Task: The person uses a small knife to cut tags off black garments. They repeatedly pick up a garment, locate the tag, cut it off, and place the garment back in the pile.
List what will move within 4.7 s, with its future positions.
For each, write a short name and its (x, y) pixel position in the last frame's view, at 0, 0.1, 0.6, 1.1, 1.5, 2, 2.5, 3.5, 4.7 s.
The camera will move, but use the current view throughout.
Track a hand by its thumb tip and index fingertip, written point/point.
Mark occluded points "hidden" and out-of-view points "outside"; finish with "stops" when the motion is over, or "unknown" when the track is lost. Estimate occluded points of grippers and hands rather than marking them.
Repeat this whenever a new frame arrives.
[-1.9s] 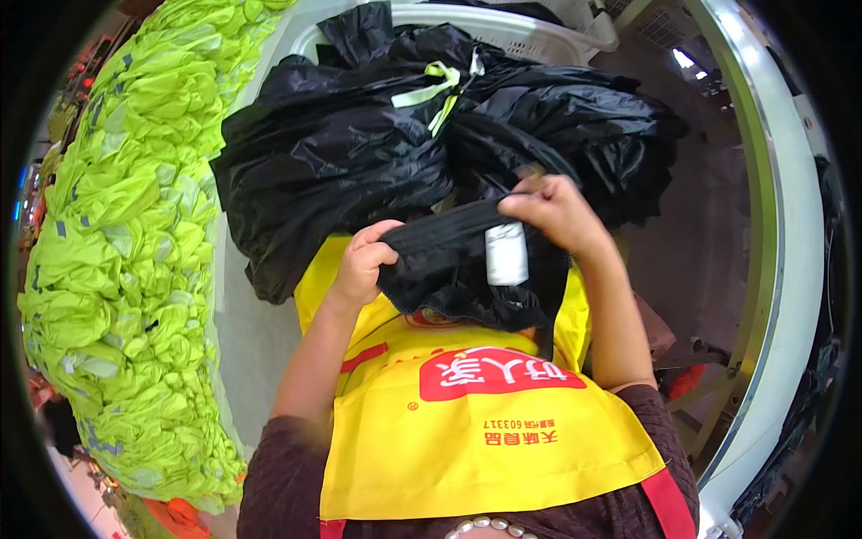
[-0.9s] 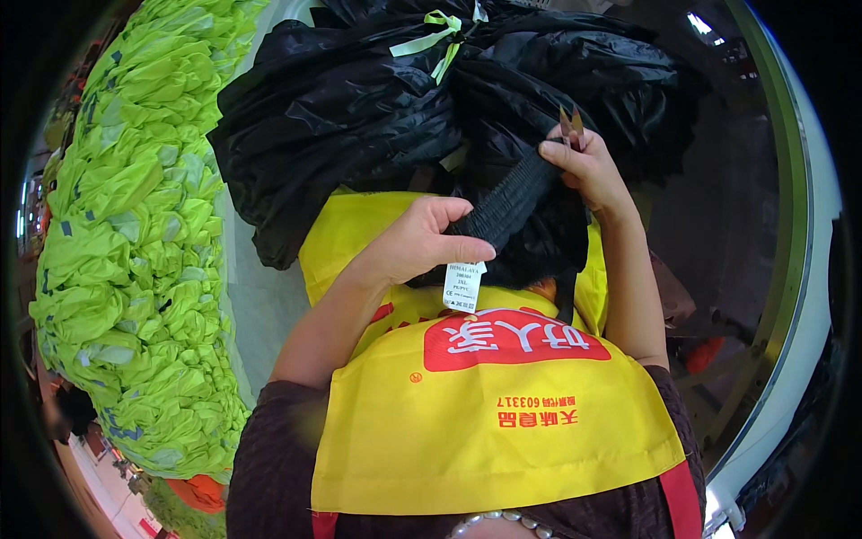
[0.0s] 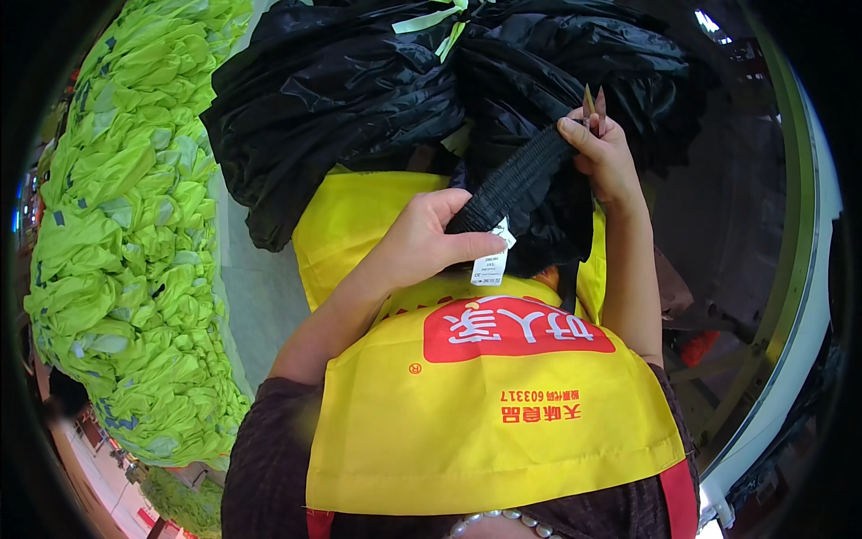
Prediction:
small metal thread snips: (594, 112) (592, 114) (556, 259) (569, 249) (546, 254) (525, 254) (506, 187) (518, 190) (560, 168)
black garment with elastic waistband: (528, 199) (528, 201) (478, 197) (497, 198) (488, 192) (488, 184) (476, 189) (482, 187) (488, 187)
left hand: (495, 248)/(494, 226) (490, 241)/(491, 223) (388, 182)/(380, 180) (428, 221)/(427, 206) (429, 188)/(468, 213) (413, 163)/(460, 167) (429, 176)/(475, 171) (423, 169)/(479, 170) (426, 164)/(468, 162)
right hand: (561, 123)/(564, 127) (559, 128)/(563, 132) (546, 234)/(535, 223) (547, 223)/(545, 211) (535, 226)/(530, 211) (492, 257)/(486, 237) (474, 209)/(479, 160) (519, 212)/(536, 188) (505, 174)/(515, 158)

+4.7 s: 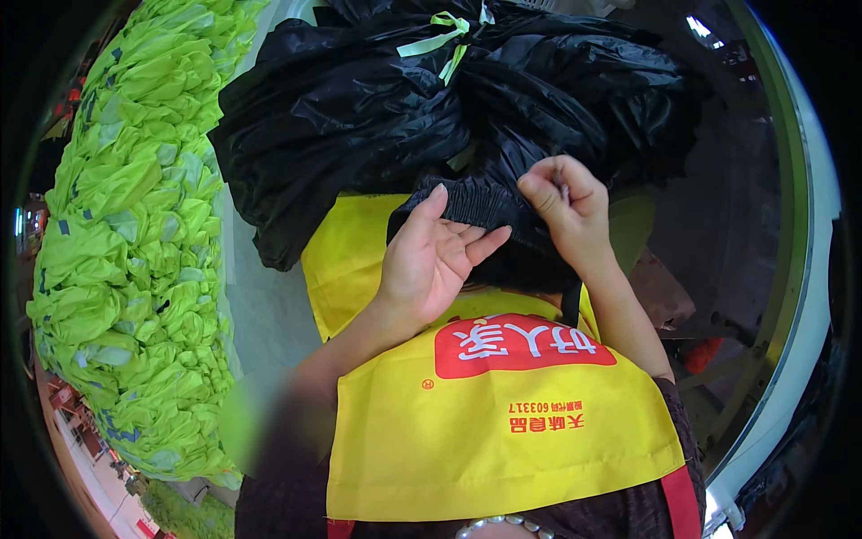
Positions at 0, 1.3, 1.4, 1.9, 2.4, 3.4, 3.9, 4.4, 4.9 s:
small metal thread snips: (563, 189) (454, 163) (422, 152) (607, 159) (580, 170) (509, 189) (595, 86) (531, 142) (645, 149)
black garment with elastic waistband: (496, 209) (396, 170) (398, 176) (385, 190) (400, 166) hidden hidden hidden hidden
black garment with elastic waistband: hidden hidden hidden (551, 153) (530, 168) (432, 153) (432, 156) (472, 192) (464, 209)
left hand: (437, 187)/(477, 185) (463, 284)/(453, 231) (428, 240)/(421, 215) (300, 236)/(298, 237) (429, 192)/(442, 171) (308, 110)/(384, 68) (314, 102)/(352, 101) (476, 164)/(488, 91) (442, 226)/(448, 228)
right hand: (512, 196)/(520, 180) (426, 171)/(439, 155) (404, 183)/(414, 170) (587, 156)/(601, 154) (544, 183)/(559, 179) (463, 222)/(504, 145) (568, 104)/(564, 108) (513, 161)/(518, 166) (602, 143)/(591, 147)

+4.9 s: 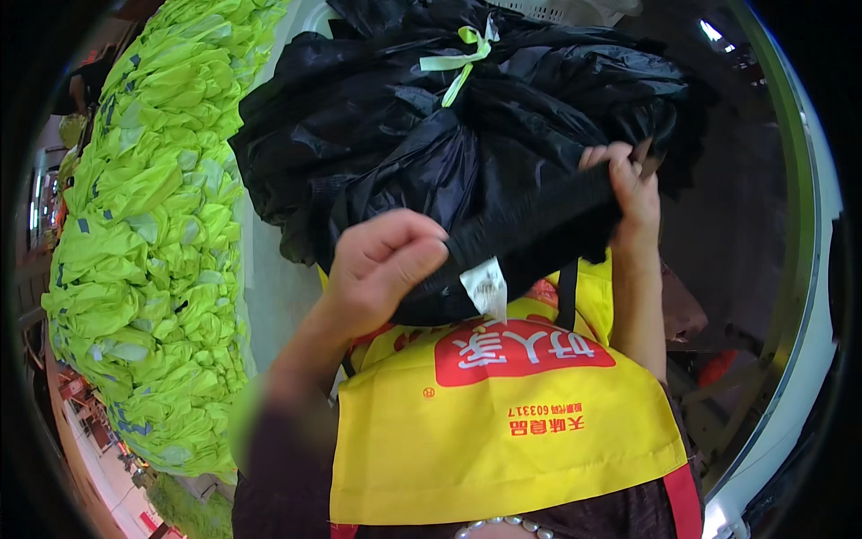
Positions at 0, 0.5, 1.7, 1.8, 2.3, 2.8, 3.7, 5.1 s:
small metal thread snips: (642, 159) (570, 110) (508, 138) (504, 140) (550, 171) (563, 173) (528, 199) (561, 168)
black garment with elastic waistband: (465, 222) (447, 208) (424, 205) (417, 202) (424, 198) (423, 198) (420, 200) (427, 207)
left hand: (442, 239)/(449, 241) (483, 236)/(484, 216) (498, 208)/(498, 190) (501, 208)/(501, 191) (510, 208)/(510, 197) (511, 214)/(478, 213) (503, 222)/(509, 211) (503, 242)/(501, 235)
right hand: (599, 155)/(589, 159) (536, 128)/(530, 128) (482, 153)/(489, 166) (486, 152)/(489, 167) (509, 179)/(499, 166) (523, 170)/(519, 165) (531, 213)/(534, 210) (526, 184)/(529, 187)

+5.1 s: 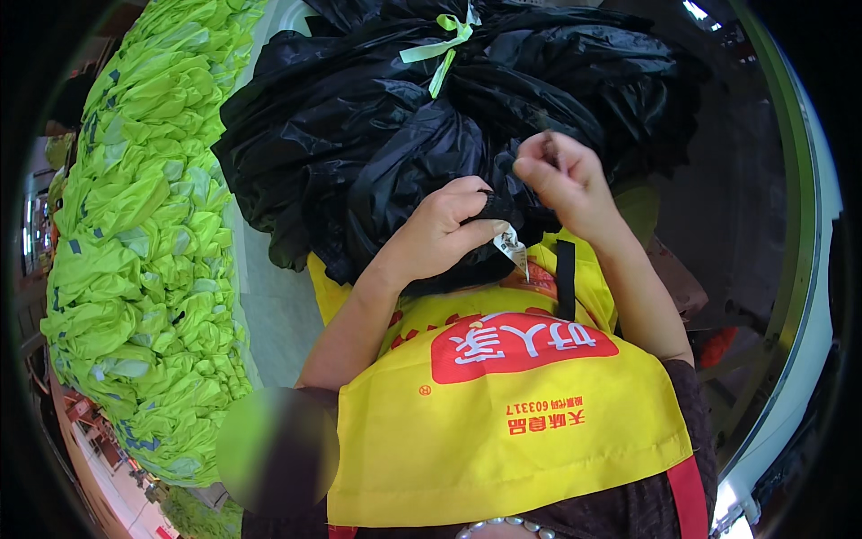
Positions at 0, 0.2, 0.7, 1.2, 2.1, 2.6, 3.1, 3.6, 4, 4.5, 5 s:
small metal thread snips: (551, 152) (536, 176) (505, 202) (540, 168) (592, 112) (486, 299) (424, 167) (479, 117) (543, 166) (543, 240) (301, 305)
black garment with elastic waistband: (415, 199) (415, 199) (423, 201) (422, 198) (449, 200) (383, 222) (383, 238) (397, 206) (391, 205) (341, 279) (343, 216)
left hand: (496, 231)/(493, 224) (492, 231)/(494, 226) (493, 240)/(501, 231) (485, 229)/(493, 211) (448, 232)/(451, 218) (324, 163)/(314, 146) (360, 172)/(357, 160) (335, 152)/(339, 143) (327, 142)/(337, 119) (248, 205)/(258, 176) (232, 232)/(235, 223)
right hand: (515, 171)/(519, 174) (530, 172)/(532, 187) (513, 205)/(531, 218) (514, 178)/(511, 186) (575, 124)/(565, 134) (476, 294)/(471, 281) (393, 204)/(389, 162) (433, 159)/(445, 153) (525, 191)/(533, 175) (518, 285)/(492, 266) (329, 313)/(307, 291)

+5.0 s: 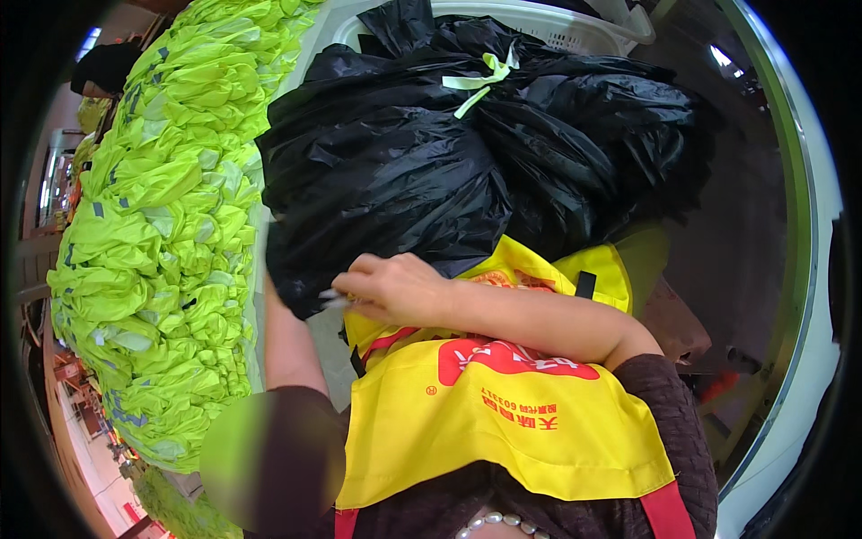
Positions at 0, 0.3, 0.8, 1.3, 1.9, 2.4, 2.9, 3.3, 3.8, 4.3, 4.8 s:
small metal thread snips: (335, 295) (389, 252) (528, 215) (609, 186) (520, 31) (624, 190) (598, 145) (512, 141) (559, 143) (513, 185) (524, 187)
black garment with elastic waistband: (384, 222) (370, 229) (415, 208) (401, 155) (377, 174) hidden hidden hidden hidden hidden hidden
black garment with elastic waistband: hidden hidden hidden (554, 172) (525, 190) (462, 169) (441, 177) (438, 197) (403, 210) (403, 242) (430, 219)
left hand: (269, 222)/(273, 215) (255, 227)/(257, 214) (447, 290)/(434, 231) (318, 160)/(323, 148) (520, 260)/(493, 199) (417, 145)/(437, 137) (337, 189)/(354, 188) (473, 218)/(443, 137) (293, 239)/(283, 202) (330, 227)/(337, 193) (464, 295)/(467, 281)
right hand: (360, 308)/(343, 284) (394, 253)/(383, 241) (524, 221)/(517, 214) (598, 190)/(611, 176) (468, 50)/(485, 61) (581, 240)/(588, 181) (582, 154)/(571, 166) (489, 169)/(490, 160) (526, 170)/(517, 163) (489, 210)/(497, 217) (498, 200)/(498, 204)

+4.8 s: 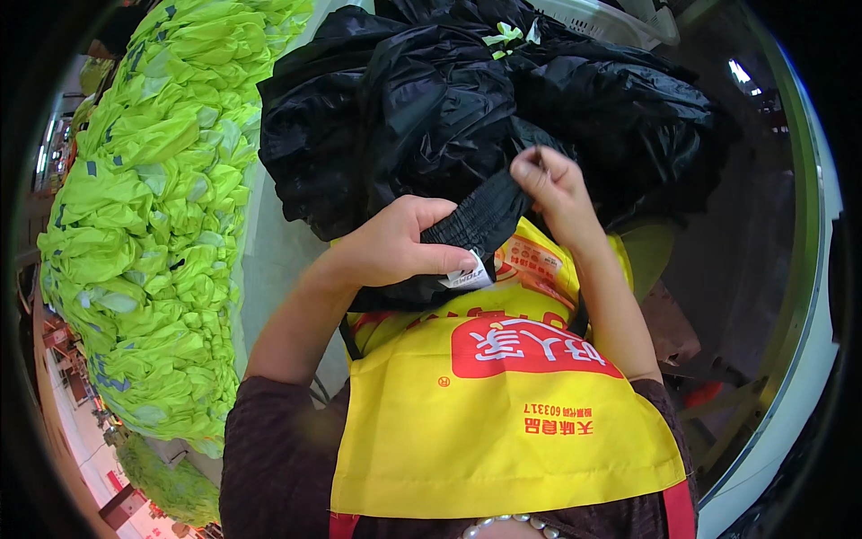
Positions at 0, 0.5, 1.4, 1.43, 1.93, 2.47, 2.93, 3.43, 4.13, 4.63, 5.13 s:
small metal thread snips: (540, 159) (555, 138) (556, 152) (555, 149) (533, 153) (554, 186) (606, 158) (550, 200) (537, 209) (537, 213) (570, 189)
black garment with elastic waistband: (438, 182) (446, 184) (457, 172) (457, 172) (455, 166) stops
left hand: (470, 266)/(473, 251) (478, 271)/(473, 260) (512, 250)/(508, 250) (511, 250)/(509, 249) (520, 235)/(526, 209) (514, 223)/(518, 199) (521, 217)/(518, 208) (518, 217)/(516, 209) (519, 227)/(524, 216) (524, 238)/(527, 225) (519, 235)/(517, 229)
right hand: (512, 169)/(510, 174) (534, 148)/(524, 156) (521, 160)/(518, 164) (522, 158)/(519, 162) (520, 160)/(505, 166) (506, 199)/(501, 174) (563, 146)/(550, 145) (561, 210)/(553, 207) (544, 220)/(541, 211) (545, 222)/(541, 214) (562, 201)/(548, 193)

